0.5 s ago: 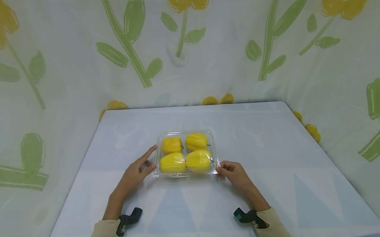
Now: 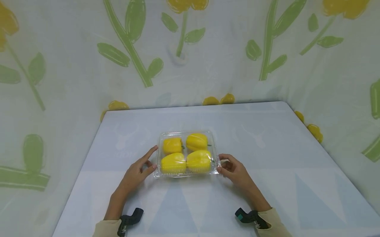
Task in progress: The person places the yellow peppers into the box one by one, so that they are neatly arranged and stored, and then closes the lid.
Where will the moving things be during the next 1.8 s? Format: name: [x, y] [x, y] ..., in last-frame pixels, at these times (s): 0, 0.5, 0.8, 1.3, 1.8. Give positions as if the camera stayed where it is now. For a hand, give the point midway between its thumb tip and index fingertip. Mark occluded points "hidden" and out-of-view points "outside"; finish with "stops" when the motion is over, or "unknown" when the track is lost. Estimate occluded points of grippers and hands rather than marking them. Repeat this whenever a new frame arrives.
left hand: [155, 157] [155, 157] [151, 158] [154, 169] [155, 175]

